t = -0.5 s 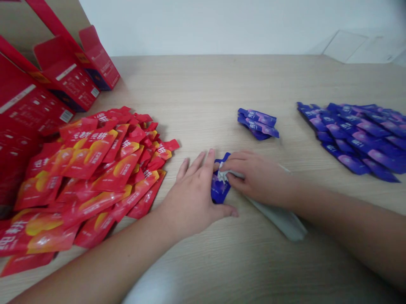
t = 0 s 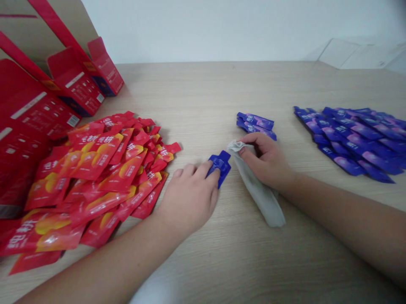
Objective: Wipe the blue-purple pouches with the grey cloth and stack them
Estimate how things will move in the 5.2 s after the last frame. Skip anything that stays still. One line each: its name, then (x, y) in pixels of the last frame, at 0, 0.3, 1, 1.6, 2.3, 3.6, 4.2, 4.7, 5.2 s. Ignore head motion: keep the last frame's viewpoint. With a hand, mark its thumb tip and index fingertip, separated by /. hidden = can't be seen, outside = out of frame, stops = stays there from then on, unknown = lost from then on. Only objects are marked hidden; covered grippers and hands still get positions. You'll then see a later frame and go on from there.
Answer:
grey cloth: (260, 190) (261, 194) (271, 221) (267, 204) (276, 224) (275, 214) (271, 197) (274, 207) (263, 184)
blue-purple pouch: (219, 169) (225, 180) (222, 187) (225, 195) (227, 185) (228, 184) (229, 184) (230, 183) (223, 166)
left hand: (216, 185)/(220, 171) (238, 206)/(214, 154) (231, 219)/(225, 162) (224, 219)/(227, 161) (227, 212)/(223, 161) (222, 205)/(221, 162) (223, 205)/(225, 165) (221, 203)/(226, 164) (214, 181)/(217, 168)
right hand: (239, 147)/(238, 145) (235, 158)/(231, 151) (230, 200)/(224, 197) (230, 169)/(225, 168) (226, 194)/(218, 198) (234, 187)/(227, 188) (237, 166)/(233, 167) (235, 176)/(226, 177) (240, 153)/(235, 150)

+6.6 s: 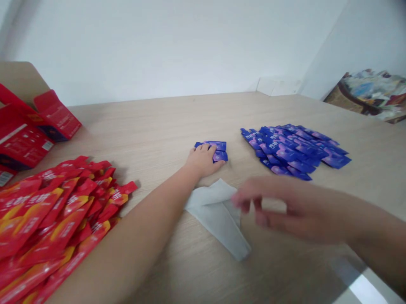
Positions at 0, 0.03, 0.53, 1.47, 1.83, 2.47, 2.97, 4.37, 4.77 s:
grey cloth: (218, 213) (218, 213) (218, 213) (221, 195) (226, 218) (208, 219) (222, 235) (226, 214) (232, 209)
blue-purple pouch: (218, 155) (218, 156) (219, 156) (184, 198) (188, 202) (177, 200) (184, 208) (190, 211) (191, 211)
left hand: (224, 161)/(216, 146) (224, 161)/(215, 146) (223, 161)/(215, 152) (176, 211)/(187, 197) (196, 224)/(182, 195) (201, 220)/(193, 186) (223, 262)/(209, 240) (200, 238)/(183, 186) (201, 237)/(183, 186)

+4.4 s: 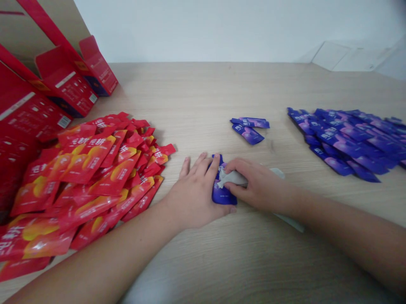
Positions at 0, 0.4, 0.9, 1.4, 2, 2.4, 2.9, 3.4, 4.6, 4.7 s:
grey cloth: (270, 194) (276, 191) (259, 174) (276, 184) (262, 166) (268, 162) (258, 173) (276, 199) stops
blue-purple pouch: (223, 183) (224, 183) (225, 182) (229, 185) (229, 187) (230, 186) (228, 180) (230, 187) stops
left hand: (234, 210)/(220, 158) (235, 208)/(220, 157) (235, 214)/(226, 161) (238, 213)/(225, 158) (239, 211)/(228, 158) (240, 200)/(226, 162) (233, 208)/(225, 158) (239, 213)/(225, 159) (236, 202)/(224, 160) (236, 205)/(223, 159)
right hand: (228, 185)/(224, 174) (232, 177)/(226, 172) (233, 201)/(229, 204) (235, 171)/(229, 167) (232, 185)/(229, 188) (233, 175)/(228, 176) (232, 206)/(223, 205) (232, 172)/(225, 168) (233, 168)/(226, 162) (234, 167)/(229, 158)

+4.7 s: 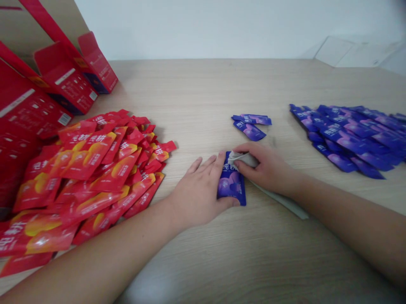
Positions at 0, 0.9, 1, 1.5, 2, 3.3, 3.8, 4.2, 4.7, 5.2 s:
grey cloth: (276, 197) (277, 199) (277, 199) (278, 199) (280, 208) (279, 198) (277, 196) (283, 213) stops
blue-purple pouch: (232, 181) (234, 164) (234, 164) (233, 164) (233, 161) (235, 186) (235, 186) (234, 183) (235, 187) (235, 187)
left hand: (238, 202)/(225, 156) (237, 199)/(227, 156) (238, 199)/(228, 166) (255, 225)/(234, 186) (253, 229)/(239, 194) (244, 219)/(228, 158) (241, 203)/(228, 157) (239, 202)/(228, 157) (240, 204)/(230, 161) (242, 214)/(230, 162)
right hand: (235, 163)/(231, 154) (235, 172)/(228, 171) (236, 171)/(229, 169) (235, 170)/(230, 167) (232, 177)/(225, 178) (233, 166)/(226, 159) (233, 163)/(228, 157) (239, 195)/(232, 193) (235, 179)/(226, 175) (240, 182)/(231, 178)

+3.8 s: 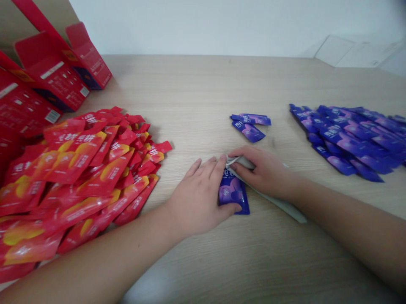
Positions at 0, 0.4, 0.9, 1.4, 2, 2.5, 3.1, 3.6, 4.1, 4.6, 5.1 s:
grey cloth: (276, 201) (282, 219) (283, 218) (284, 218) (284, 215) (283, 212) (282, 224) (280, 205) (279, 203) (279, 206) (286, 214)
blue-purple pouch: (233, 189) (232, 186) (233, 190) (233, 190) (234, 190) (234, 191) (233, 193) (232, 178) (211, 168) (212, 167) (216, 170)
left hand: (238, 207)/(226, 159) (237, 206)/(227, 159) (238, 208)/(228, 163) (240, 218)/(228, 164) (241, 217)/(229, 164) (241, 208)/(231, 166) (238, 208)/(227, 158) (227, 206)/(240, 188) (223, 190)/(221, 175) (222, 186)/(215, 171) (230, 191)/(216, 166)
right hand: (231, 166)/(226, 158) (237, 199)/(230, 198) (233, 182)/(223, 177) (238, 185)/(229, 182) (235, 172)/(230, 172) (234, 169)/(230, 167) (233, 184)/(225, 184) (239, 163)/(236, 156) (238, 164)/(233, 154) (237, 168)/(236, 165) (239, 171)/(238, 170)

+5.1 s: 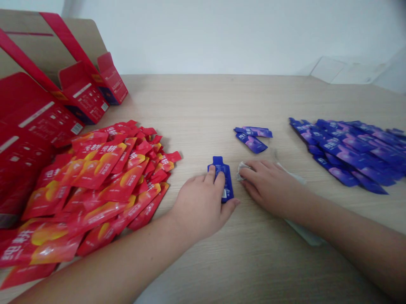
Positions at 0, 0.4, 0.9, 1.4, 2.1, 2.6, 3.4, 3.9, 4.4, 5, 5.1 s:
grey cloth: (292, 223) (286, 223) (286, 232) (291, 232) (290, 229) (287, 232) (287, 232) (286, 224) (284, 219) (279, 223) (277, 219)
blue-purple pouch: (222, 179) (228, 184) (228, 186) (228, 186) (226, 185) (227, 186) (227, 191) (228, 191) stops
left hand: (236, 199)/(222, 175) (242, 211)/(220, 162) (244, 212)/(227, 166) (244, 213)/(227, 167) (237, 207)/(224, 166) (241, 212)/(228, 169) (234, 221)/(230, 168) (236, 217)/(229, 168) (234, 207)/(227, 166) (236, 207)/(226, 164) (237, 209)/(226, 165)
right hand: (244, 180)/(243, 179) (242, 180)/(237, 174) (234, 191)/(227, 193) (235, 195)/(228, 188) (237, 191)/(231, 188) (232, 194)/(227, 194) (234, 194)/(228, 193) (234, 190)/(229, 191) (237, 182)/(230, 176) (230, 189)/(222, 187) (231, 182)/(223, 181)

